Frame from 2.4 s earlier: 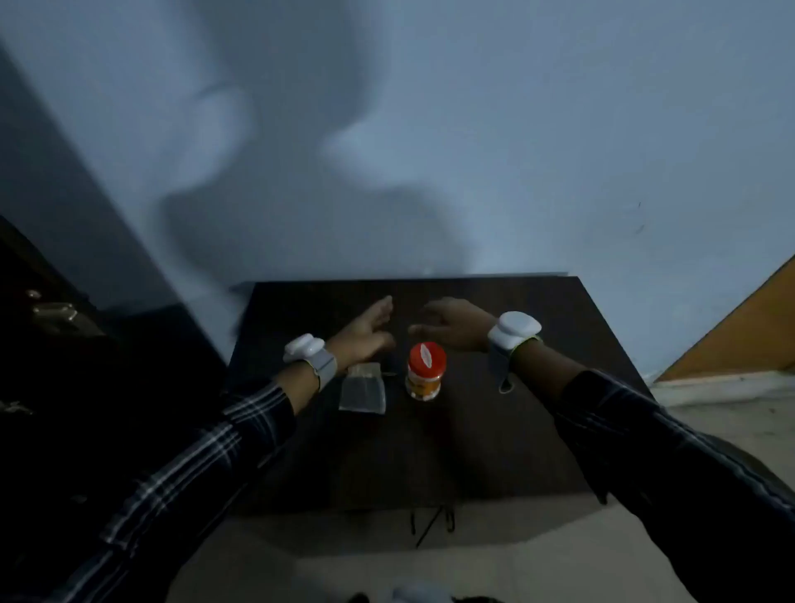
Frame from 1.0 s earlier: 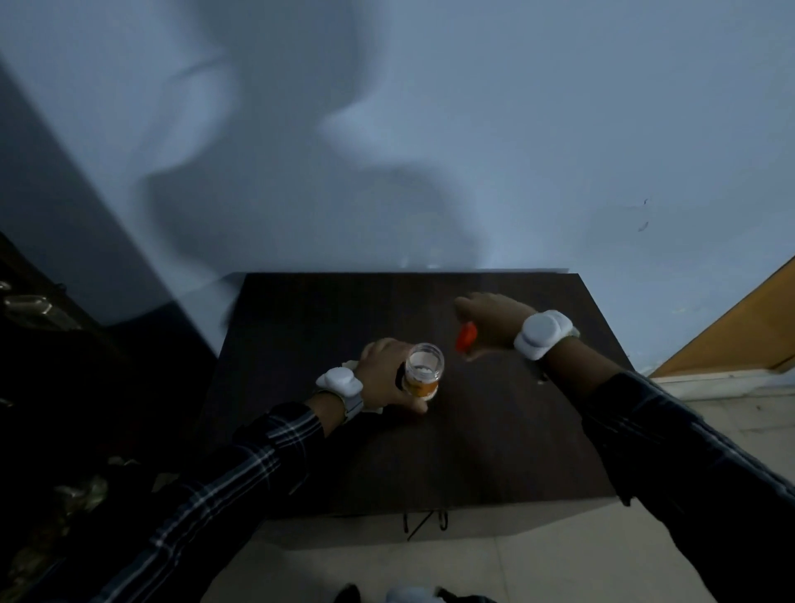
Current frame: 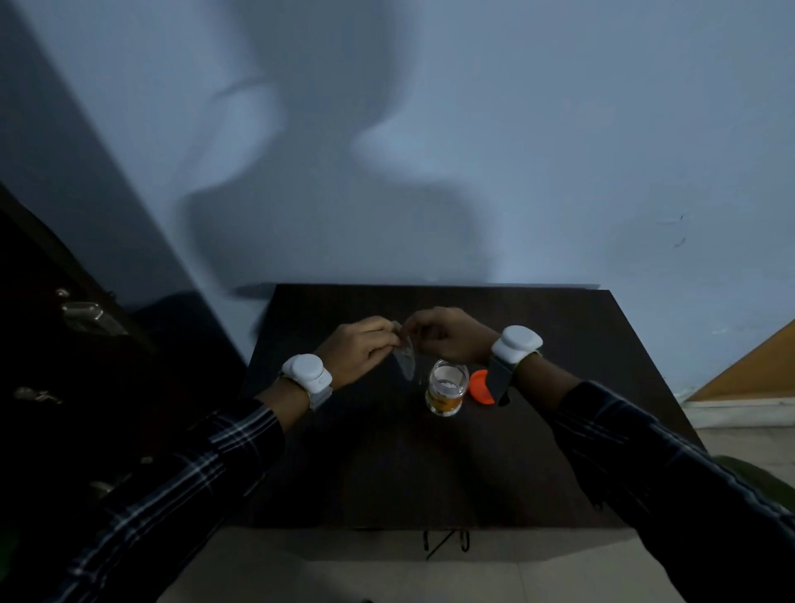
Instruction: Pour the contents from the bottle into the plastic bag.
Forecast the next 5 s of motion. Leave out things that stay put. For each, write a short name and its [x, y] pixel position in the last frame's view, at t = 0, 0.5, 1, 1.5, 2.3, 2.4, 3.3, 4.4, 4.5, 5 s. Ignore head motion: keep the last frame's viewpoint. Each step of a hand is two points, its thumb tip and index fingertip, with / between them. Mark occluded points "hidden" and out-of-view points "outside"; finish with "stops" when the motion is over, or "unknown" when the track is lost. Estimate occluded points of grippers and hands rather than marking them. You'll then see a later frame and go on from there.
small clear bottle with orange label: [446, 389] [446, 389] [447, 367] [427, 350] [413, 345] [414, 346] [409, 346] [421, 341] [429, 339] [442, 372]
small clear plastic bag: [404, 353] [394, 366] [400, 378] [399, 380] [401, 383] [401, 383] [399, 384] [397, 383] [397, 382] [405, 379]
left hand: [392, 345]/[398, 342] [381, 361]/[388, 358] [391, 369]/[398, 366] [393, 369]/[400, 362] [388, 373]/[393, 369] [388, 375]/[393, 370] [387, 377]/[393, 372] [384, 375]/[389, 370] [387, 374]/[389, 369] [421, 377]/[417, 345]
right hand: [422, 346]/[406, 339] [431, 362]/[416, 330] [450, 388]/[455, 344] [437, 360]/[411, 322] [424, 354]/[400, 323] [425, 354]/[405, 325] [416, 353]/[394, 329] [430, 360]/[410, 314] [435, 366]/[422, 318] [460, 405]/[460, 337]

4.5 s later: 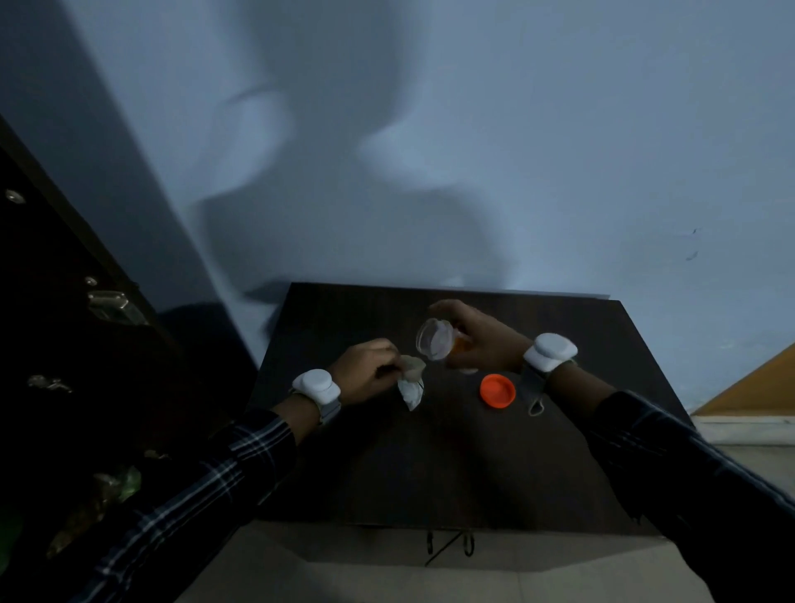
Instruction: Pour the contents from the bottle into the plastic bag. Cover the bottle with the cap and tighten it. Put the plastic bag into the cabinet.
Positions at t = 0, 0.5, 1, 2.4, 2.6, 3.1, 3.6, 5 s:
small clear bottle with orange label: [443, 341] [454, 374] [455, 373] [456, 381] stops
red bottle cap: [497, 390] [497, 390] [483, 338] [459, 358] stops
small clear plastic bag: [410, 383] [417, 381] [415, 401] [415, 401] [415, 401] [420, 384] [418, 378] [409, 255]
left hand: [400, 374]/[403, 369] [434, 378]/[430, 347] [466, 385]/[455, 355] [466, 385]/[455, 349] [467, 385]/[455, 348] [425, 392]/[441, 347] [426, 362]/[426, 356] [412, 236]/[414, 228]
right hand: [449, 368]/[437, 320] [471, 408]/[472, 340] [476, 357]/[489, 345] [462, 366]/[470, 345] [467, 359]/[469, 343] [459, 367]/[442, 315] [458, 348]/[449, 333] [425, 227]/[430, 213]

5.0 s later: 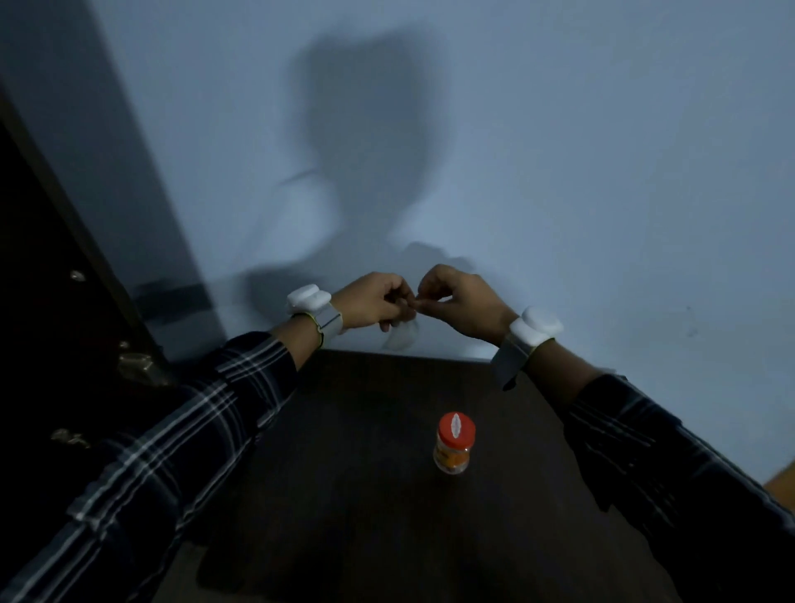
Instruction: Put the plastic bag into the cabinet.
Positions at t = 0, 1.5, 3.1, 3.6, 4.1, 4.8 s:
small clear plastic bag: [401, 329] outside hidden outside stops
left hand: [406, 313]/[408, 305] outside unknown
right hand: [416, 305]/[421, 293] outside unknown

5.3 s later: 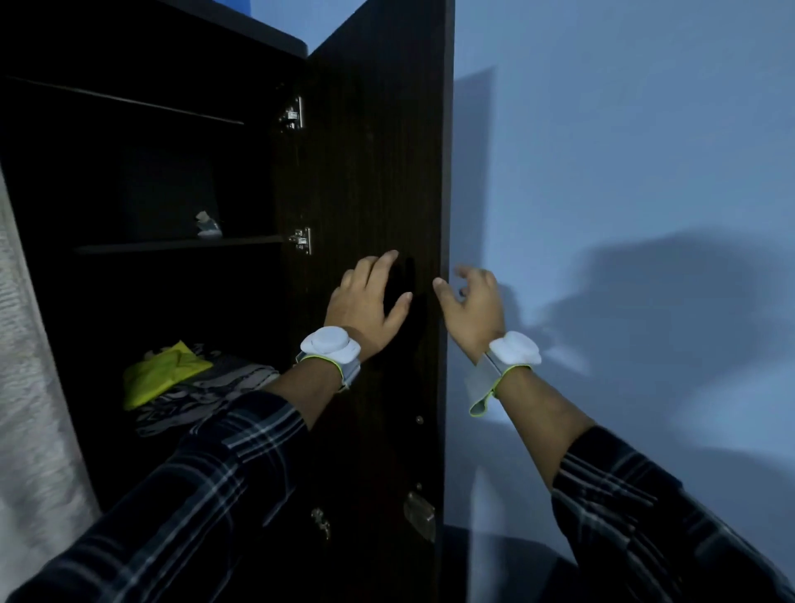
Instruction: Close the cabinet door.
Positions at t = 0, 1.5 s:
dark wooden cabinet door: [379, 336] [207, 300]
left hand: [407, 296]/[392, 254] [47, 304]/[40, 270]
right hand: [439, 280]/[457, 269] [81, 311]/[75, 283]

